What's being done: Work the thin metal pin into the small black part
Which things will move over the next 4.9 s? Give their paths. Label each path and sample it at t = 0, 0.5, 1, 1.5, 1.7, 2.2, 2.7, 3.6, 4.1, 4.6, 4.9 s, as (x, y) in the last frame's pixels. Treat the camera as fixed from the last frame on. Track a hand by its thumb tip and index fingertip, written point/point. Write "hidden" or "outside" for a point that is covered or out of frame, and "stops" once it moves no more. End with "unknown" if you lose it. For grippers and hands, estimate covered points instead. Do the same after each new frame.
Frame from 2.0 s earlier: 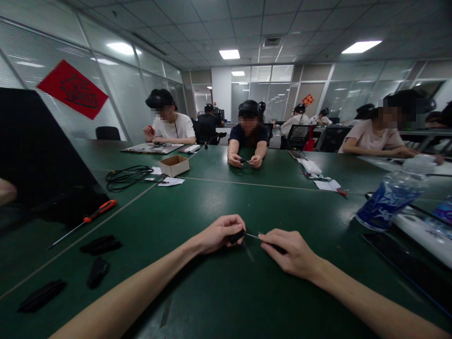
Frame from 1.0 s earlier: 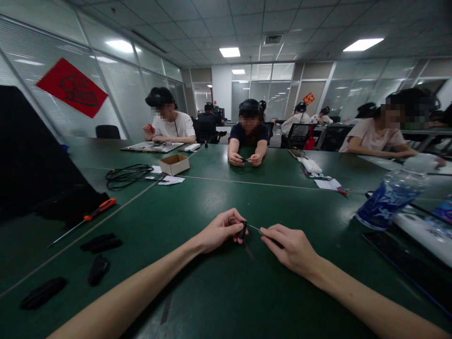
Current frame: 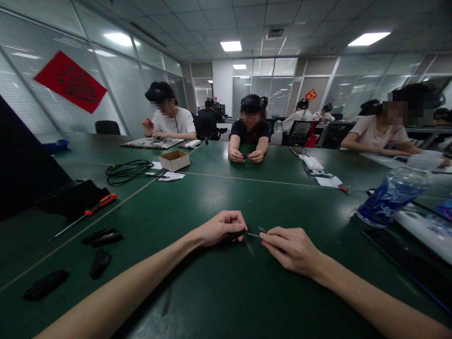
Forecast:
small black plastic part: (236, 234) (240, 230) (237, 241) (239, 240) (238, 232) (241, 222) (242, 222) (242, 218) (240, 216) (238, 217) (234, 216)
dark-handled thin screwdriver: (269, 240) (269, 235) (270, 245) (267, 250) (269, 239) (266, 238) (269, 235) (268, 235) (265, 233) stops
left hand: (246, 226)/(246, 229) (246, 221)/(246, 222) (247, 234)/(247, 236) (250, 232)/(249, 235) (246, 220)/(248, 225) (240, 225)/(245, 212) (243, 227)/(240, 215) (241, 220)/(245, 209) (239, 209)/(245, 211) (240, 211)/(241, 211) (241, 212)/(238, 210)
right hand: (270, 246)/(260, 237) (269, 241)/(260, 230) (272, 251)/(261, 244) (267, 255)/(258, 247) (268, 245)/(260, 236) (266, 245)/(261, 235) (269, 239)/(263, 232) (271, 241)/(268, 233) (266, 240)/(260, 229) stops

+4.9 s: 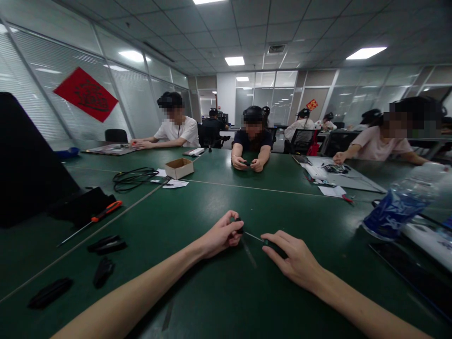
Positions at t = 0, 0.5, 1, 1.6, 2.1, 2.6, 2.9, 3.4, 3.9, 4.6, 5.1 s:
left hand: (244, 222)/(241, 220) (244, 224)/(240, 222) (245, 225)/(243, 217) (242, 219)/(244, 225) (245, 220)/(249, 220) (245, 221)/(251, 223) (246, 224)/(250, 224) (247, 228)/(249, 225) (249, 235)/(252, 234) (248, 229)/(249, 228) (247, 227)/(248, 230)

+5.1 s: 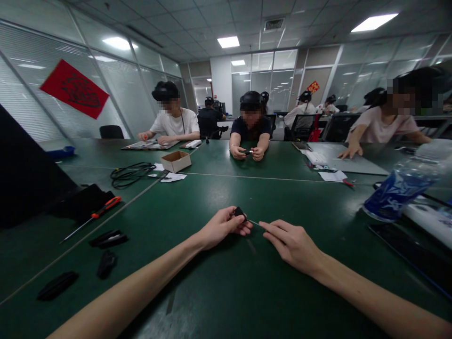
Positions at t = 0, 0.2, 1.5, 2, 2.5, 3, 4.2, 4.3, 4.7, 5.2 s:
small black plastic part: (240, 215) (240, 215) (240, 216) (239, 215) (239, 221) (238, 225) (239, 219) (239, 220) (240, 221) (241, 224)
dark-handled thin screwdriver: (270, 231) (270, 230) (269, 232) (267, 231) (271, 241) (271, 247) (270, 241) (270, 242) (270, 244) (269, 247)
left hand: (245, 216)/(246, 218) (245, 216)/(247, 219) (246, 216)/(248, 220) (245, 216)/(247, 220) (246, 222)/(248, 226) (244, 225)/(248, 229) (242, 217)/(247, 222) (242, 218)/(247, 223) (245, 221)/(248, 227) (244, 220)/(250, 228)
right hand: (270, 237)/(260, 223) (270, 236)/(260, 224) (270, 237)/(262, 228) (269, 238)/(262, 229) (271, 247)/(263, 236) (270, 253)/(263, 241) (273, 248)/(261, 235) (272, 248)/(261, 235) (271, 252)/(261, 239) (270, 254)/(261, 242)

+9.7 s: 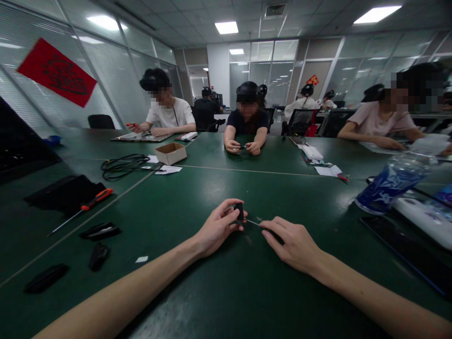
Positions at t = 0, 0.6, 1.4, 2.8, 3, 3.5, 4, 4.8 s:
small black plastic part: (239, 213) (241, 212) (239, 215) (241, 218) (241, 220) (244, 225) (239, 220) (237, 218)
dark-handled thin screwdriver: (268, 231) (269, 230) (271, 230) (271, 231) (270, 234) (274, 240) (268, 246) (263, 247)
left hand: (239, 210)/(243, 203) (242, 215)/(246, 207) (245, 217)/(247, 219) (242, 214)/(245, 225) (243, 216)/(244, 229) (249, 224)/(247, 233) (242, 219)/(246, 229) (237, 213)/(245, 221)
right hand: (268, 234)/(261, 225) (268, 233)/(262, 227) (270, 233)/(264, 226) (269, 235)/(266, 233) (268, 238)/(266, 236) (269, 239)/(275, 252) (263, 242)/(269, 260) (260, 241)/(260, 255)

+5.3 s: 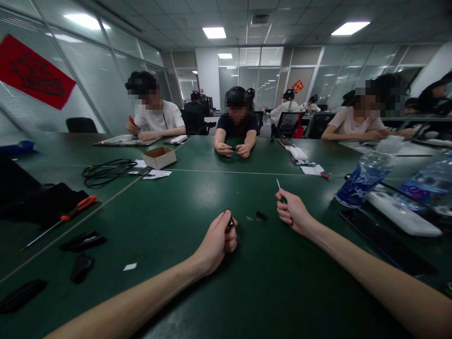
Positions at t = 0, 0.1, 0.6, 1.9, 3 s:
small black plastic part: (230, 224) (231, 225) (233, 249) (258, 216) (245, 219)
dark-handled thin screwdriver: (283, 198) (291, 193) (291, 196) (279, 219) (276, 220)
small black plastic cap: (261, 217) (267, 213) (273, 211) hidden hidden
left hand: (230, 212)/(235, 224) (232, 213)/(236, 227) (241, 232)/(239, 238) (264, 219)/(262, 218) (250, 224)/(252, 222)
right hand: (281, 191)/(279, 198) (289, 187)/(286, 194) (284, 197)/(284, 201) (276, 218)/(271, 217) (273, 223)/(269, 220)

